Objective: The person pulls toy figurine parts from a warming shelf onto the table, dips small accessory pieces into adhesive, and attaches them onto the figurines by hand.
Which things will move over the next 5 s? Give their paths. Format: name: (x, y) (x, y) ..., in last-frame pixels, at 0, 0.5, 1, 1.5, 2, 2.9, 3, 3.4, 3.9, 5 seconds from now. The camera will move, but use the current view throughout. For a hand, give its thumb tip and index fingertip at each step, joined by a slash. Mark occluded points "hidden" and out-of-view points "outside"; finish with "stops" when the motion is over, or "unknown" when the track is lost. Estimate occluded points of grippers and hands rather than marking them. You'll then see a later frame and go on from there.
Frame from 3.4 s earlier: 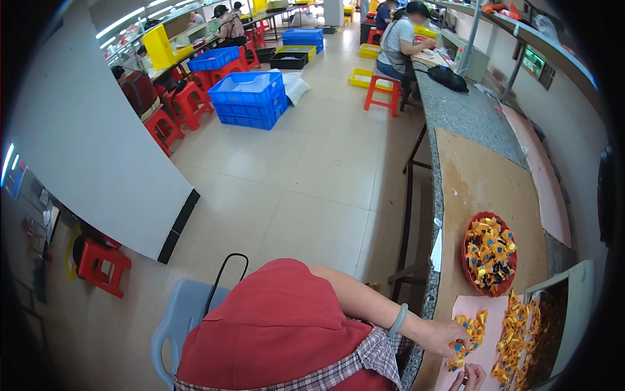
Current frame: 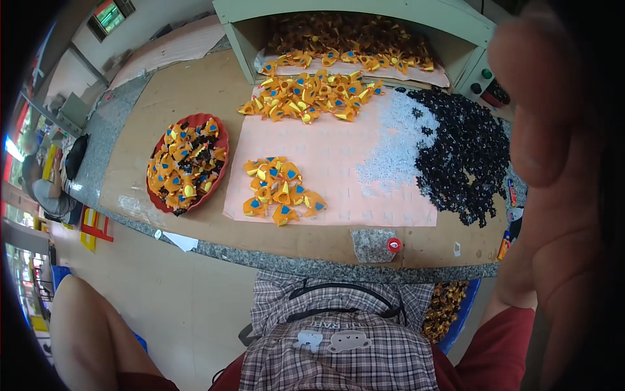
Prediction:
orange figurine with blue and gold details: hidden hidden hidden hidden hidden (346, 214) (348, 219) (348, 225) (360, 233) (341, 224)
small white snowflake-shaped piece: hidden hidden hidden hidden hidden (375, 210) (375, 213) (374, 213) (372, 213) (365, 219)
right hand: (501, 271)/(544, 115) (409, 189)/(398, 172) (378, 195)/(374, 187) (371, 207)/(364, 202) (375, 201)/(371, 194) (382, 209)/(374, 207) (381, 211)/(374, 209) (381, 215)/(375, 208) (379, 217)/(374, 207) (369, 226)/(367, 217)

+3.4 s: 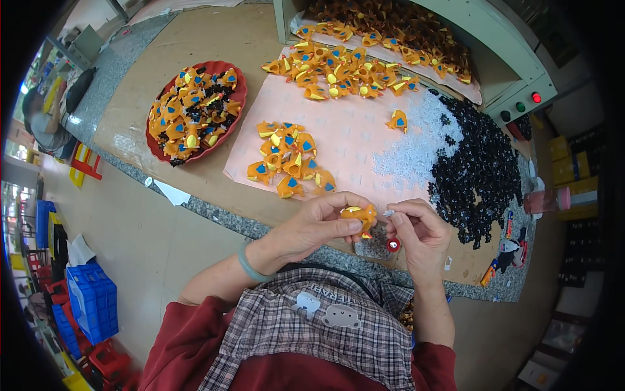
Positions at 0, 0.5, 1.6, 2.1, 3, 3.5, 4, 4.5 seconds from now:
orange figurine with blue and gold details: (360, 218) (370, 229) (353, 216) (365, 224) (363, 226) (351, 202) (300, 157) (257, 122)
orange figurine with blue and gold details: (397, 120) (397, 120) (397, 120) (397, 120) (397, 120) (397, 120) (397, 120) (387, 136)
small white snowflake-shaped piece: (389, 212) (385, 211) (375, 215) (377, 210) (372, 201) (369, 197) (301, 146) (246, 109)
left hand: (359, 223)/(373, 209) (363, 224)/(378, 221) (373, 222)/(372, 222) (367, 220)/(373, 217) (369, 213)/(364, 218) (365, 206)/(358, 195) (279, 119)/(282, 101) (397, 124)/(410, 122)
right hand: (394, 215)/(390, 207) (391, 217)/(390, 206) (379, 223)/(378, 214) (384, 213)/(385, 203) (381, 217)/(376, 205) (382, 213)/(376, 198) (408, 213)/(403, 202) (416, 195)/(412, 186)

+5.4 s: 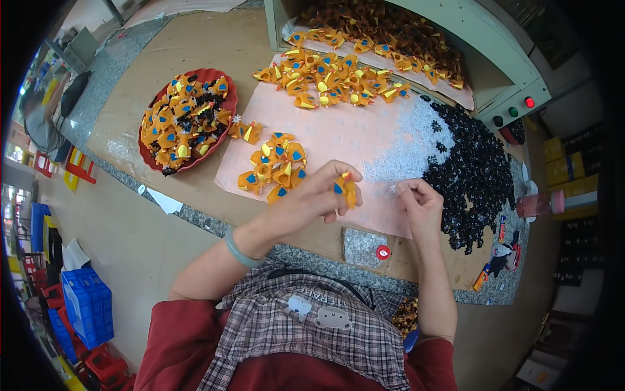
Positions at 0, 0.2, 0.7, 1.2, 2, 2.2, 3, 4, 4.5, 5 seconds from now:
orange figurine with blue and gold details: (345, 191) (347, 201) (351, 207) (355, 222) (362, 216) (361, 214) (360, 230) (360, 220) (361, 220) (355, 214)
small white snowflake-shaped piece: (394, 189) (389, 201) (375, 211) (375, 211) (376, 211) hidden hidden (380, 216) (373, 215) hidden
left hand: (349, 200)/(360, 179) (367, 214)/(372, 202) (373, 215)/(372, 214) (368, 218)/(378, 217) (364, 221)/(379, 203) (363, 219)/(378, 201) (371, 216)/(381, 214) (365, 214)/(373, 205) (366, 223)/(374, 207) (359, 215)/(368, 202)
right hand: (399, 186)/(398, 186) (397, 198)/(394, 203) (383, 209)/(378, 211) (387, 213)/(382, 208) (386, 216)/(383, 206) (381, 217)/(377, 207) (383, 217)/(381, 212) (380, 221)/(382, 212) (379, 223)/(380, 215) (375, 226)/(373, 216)

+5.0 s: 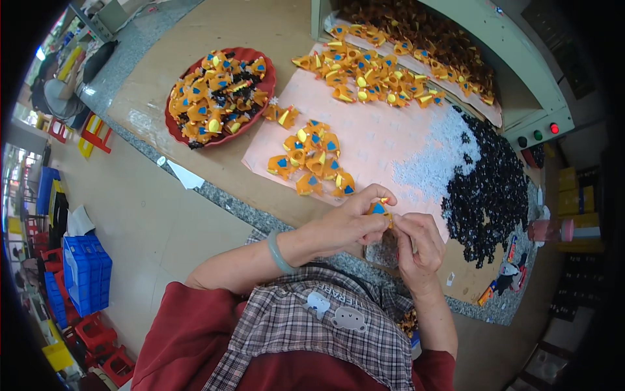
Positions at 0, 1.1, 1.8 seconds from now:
left hand: (385, 212)/(395, 200) (361, 100)/(367, 98) (362, 139)/(367, 119)
right hand: (399, 226)/(399, 215) (426, 215)/(423, 204) (403, 198)/(405, 192)

